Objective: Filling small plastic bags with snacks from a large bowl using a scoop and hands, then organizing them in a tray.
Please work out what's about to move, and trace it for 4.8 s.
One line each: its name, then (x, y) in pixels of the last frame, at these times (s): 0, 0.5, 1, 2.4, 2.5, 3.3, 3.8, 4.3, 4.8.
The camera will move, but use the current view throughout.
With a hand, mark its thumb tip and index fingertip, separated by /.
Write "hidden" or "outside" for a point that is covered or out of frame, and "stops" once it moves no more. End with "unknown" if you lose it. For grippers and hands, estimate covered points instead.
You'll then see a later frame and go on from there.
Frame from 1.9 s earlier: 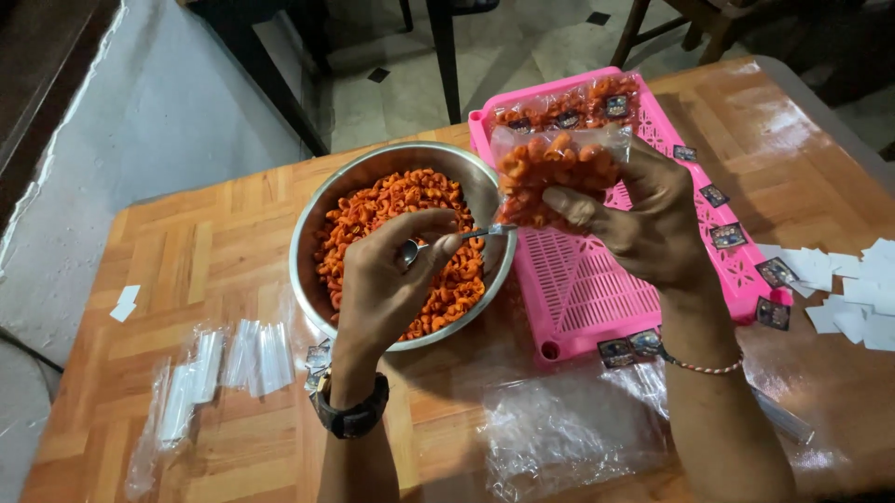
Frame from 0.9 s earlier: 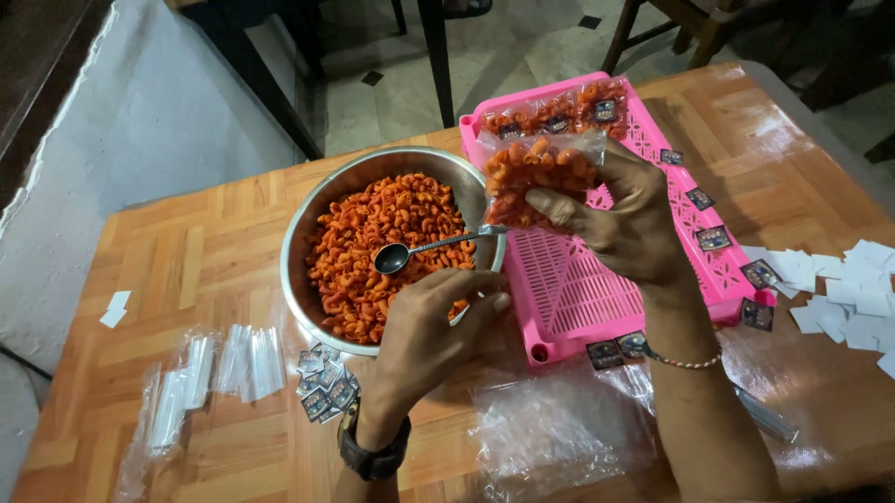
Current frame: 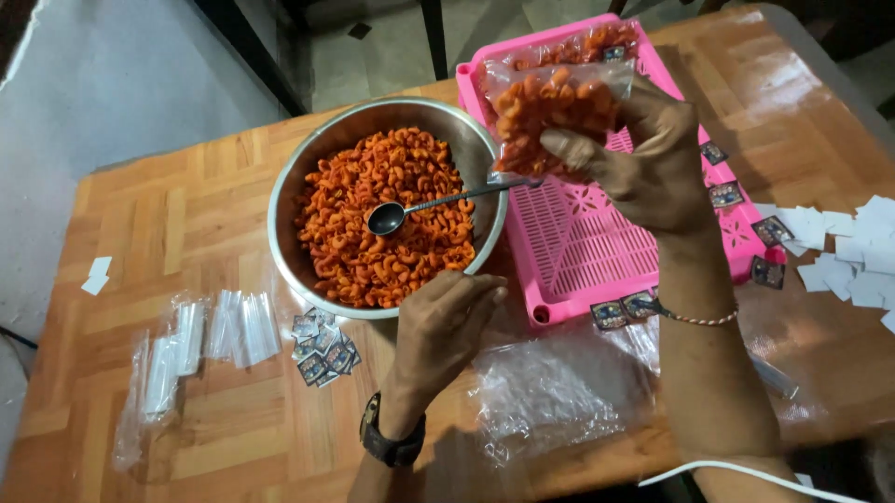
filled clear bag of orange snacks: (555, 123) (602, 97) (629, 93) (556, 111) (548, 114) (531, 119) (535, 118) (556, 114) (541, 133)
small black label sticker: (610, 314) (610, 314) (608, 309) (545, 164) (543, 150) (520, 132) (525, 131) (542, 139) (542, 113)
left hand: (502, 294)/(503, 284) (573, 321)/(560, 307) (605, 326)/(610, 349) (530, 175)/(536, 183) (527, 158)/(535, 171) (513, 136)/(517, 164) (505, 142)/(506, 181) (520, 148)/(500, 98) (490, 170)/(469, 109)
right hand: (549, 134)/(556, 87) (577, 108)/(583, 79) (583, 98)/(586, 66) (531, 123)/(520, 115) (527, 122)/(516, 126) (518, 129)/(495, 122) (512, 148)/(505, 132) (537, 128)/(530, 118) (552, 168)/(545, 153)

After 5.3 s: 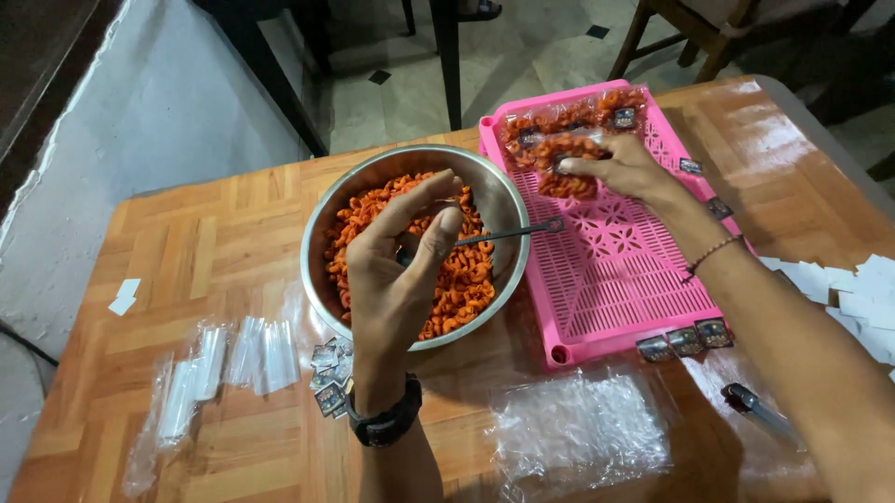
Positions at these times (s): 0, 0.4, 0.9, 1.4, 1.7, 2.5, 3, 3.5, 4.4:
filled clear bag of orange snacks: (568, 165) (534, 159) stops
small black label sticker: (564, 165) (531, 161) stops
empty clear plastic bag: hidden hidden hidden hidden (573, 429) (552, 415) (538, 409) (550, 412) (559, 408)
left hand: (458, 216)/(454, 180) (463, 212)/(459, 181) (481, 215)/(477, 182) (470, 216)/(465, 188) (477, 228)/(474, 201) (507, 245)/(508, 223) (524, 271)/(522, 242) (533, 378)/(511, 350) (515, 380)/(519, 362)
right hand: (563, 166)/(568, 154) (525, 162)/(530, 154) (521, 162)/(546, 141) (598, 200)/(606, 182) (604, 448)/(596, 446) (595, 449)/(587, 423) (582, 439)/(577, 424) (577, 437)/(574, 428) (597, 435)/(594, 410)

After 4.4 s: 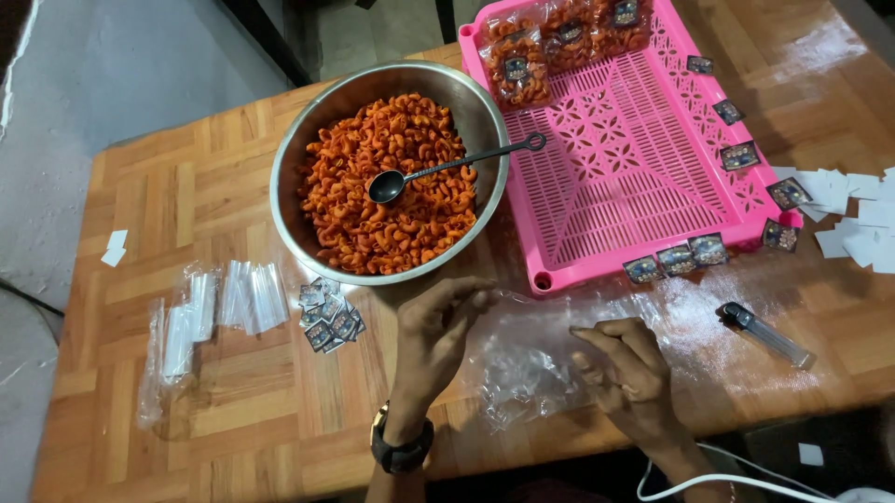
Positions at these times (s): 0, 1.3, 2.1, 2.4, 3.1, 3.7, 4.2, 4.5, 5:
empty clear plastic bag: (538, 328) (550, 274) (463, 205) (437, 199) (442, 195) (446, 195) (462, 267) (457, 287) (450, 293)
left hand: (489, 302)/(493, 283) (454, 281)/(423, 225) (474, 165)/(470, 160) (431, 144)/(434, 161) (444, 153)/(420, 156) (455, 157)/(427, 153) (478, 263)/(498, 200) (470, 253)/(455, 254) (446, 244)/(460, 233)
right hand: (580, 354)/(578, 330) (626, 235)/(615, 254) (517, 146)/(504, 116) (484, 150)/(470, 138) (490, 147)/(477, 118) (492, 159)/(495, 133) (527, 214)/(520, 205) (533, 232)/(521, 226) (549, 240)/(538, 243)

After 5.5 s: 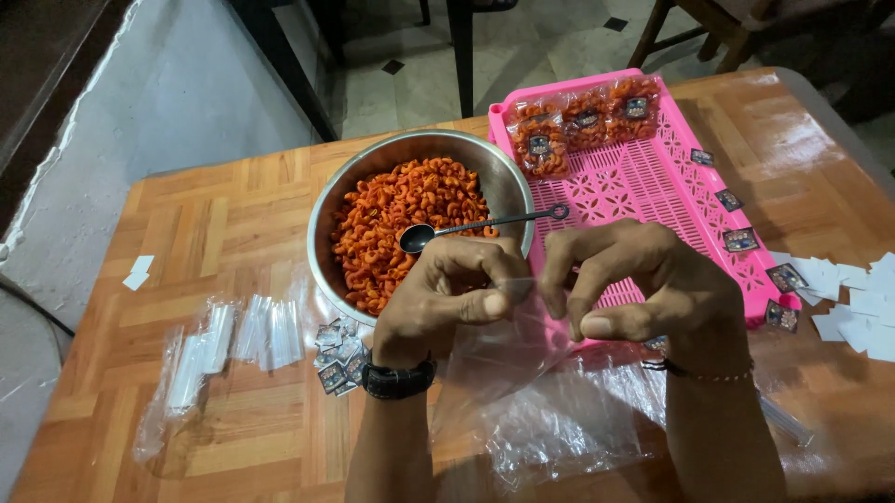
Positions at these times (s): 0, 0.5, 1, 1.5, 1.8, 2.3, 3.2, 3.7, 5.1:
empty clear plastic bag: (501, 349) (469, 347) (476, 330) (518, 324) (553, 261) (546, 242) (509, 286) (508, 286) (554, 290)
left hand: (509, 305)/(506, 316) (513, 312)/(508, 310) (516, 286)/(511, 264) (502, 273)/(519, 205) (527, 263)/(544, 243) (510, 244)/(508, 247) (489, 253)/(504, 262) (491, 253)/(505, 260) (547, 289)/(561, 269)
right hand: (597, 332)/(575, 334) (555, 341)/(562, 334) (547, 317)/(546, 321) (547, 295)/(539, 308) (594, 215)/(580, 229) (581, 252)/(573, 235) (610, 340)/(609, 330) (583, 311)/(560, 301) (593, 292)/(562, 283)

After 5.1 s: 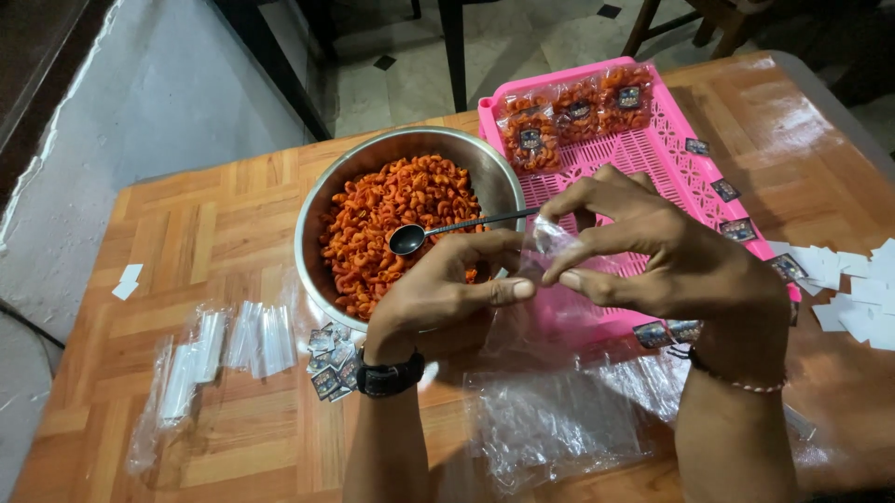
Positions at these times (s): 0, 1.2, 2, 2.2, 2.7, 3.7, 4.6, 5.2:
empty clear plastic bag: (543, 291) (532, 314) (509, 366) (506, 375) (502, 333) (532, 244) (541, 251) (542, 251)
left hand: (536, 290)/(551, 268) (443, 260)/(509, 237) (488, 325)/(490, 318) (492, 331)/(491, 326) (496, 287)/(493, 285) (515, 254)/(504, 255) (537, 282)/(535, 226) (529, 264)/(525, 272)
right hand: (582, 292)/(550, 283) (580, 272)/(567, 257) (603, 337)/(569, 334) (584, 374)/(562, 348) (567, 353)/(559, 352) (585, 244)/(586, 218) (566, 271)/(557, 262) (554, 276)/(550, 262)

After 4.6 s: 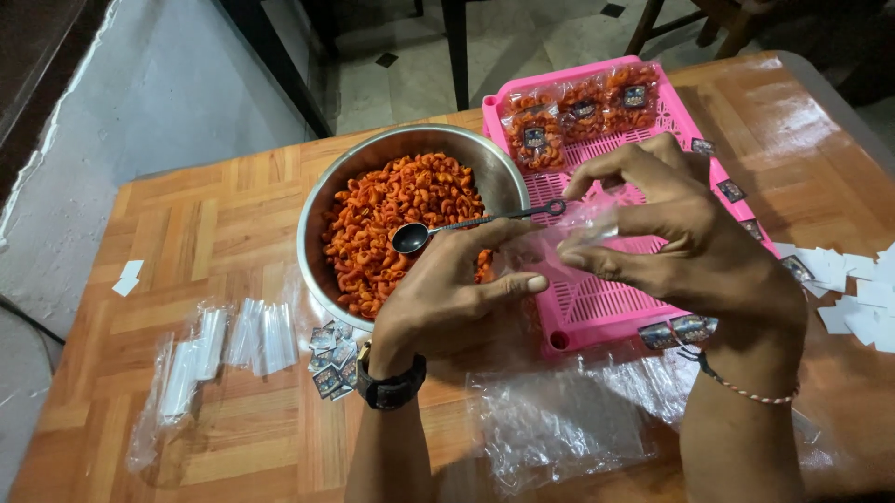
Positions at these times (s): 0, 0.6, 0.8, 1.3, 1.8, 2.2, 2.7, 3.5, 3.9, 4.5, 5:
empty clear plastic bag: (548, 251) (550, 251) (540, 248) (550, 263) (535, 256) (533, 243) (533, 237) (536, 220) (529, 213) (526, 215) (476, 198)
left hand: (545, 283)/(542, 225) (536, 264)/(532, 273) (536, 261)/(535, 259) (550, 290)/(551, 271) (543, 270)/(548, 267) (541, 263)/(532, 270) (532, 256)/(496, 267) (527, 249)/(512, 256) (522, 239)/(492, 254) (520, 240)/(487, 255) (458, 232)/(464, 224)
right hand: (574, 271)/(565, 262) (561, 276)/(557, 262) (569, 260)/(562, 239) (582, 254)/(581, 243) (568, 267)/(565, 258) (566, 262)/(560, 249) (574, 252)/(587, 254) (578, 222)/(583, 189) (567, 235)/(569, 185) (559, 222)/(564, 218) (615, 182)/(595, 143)

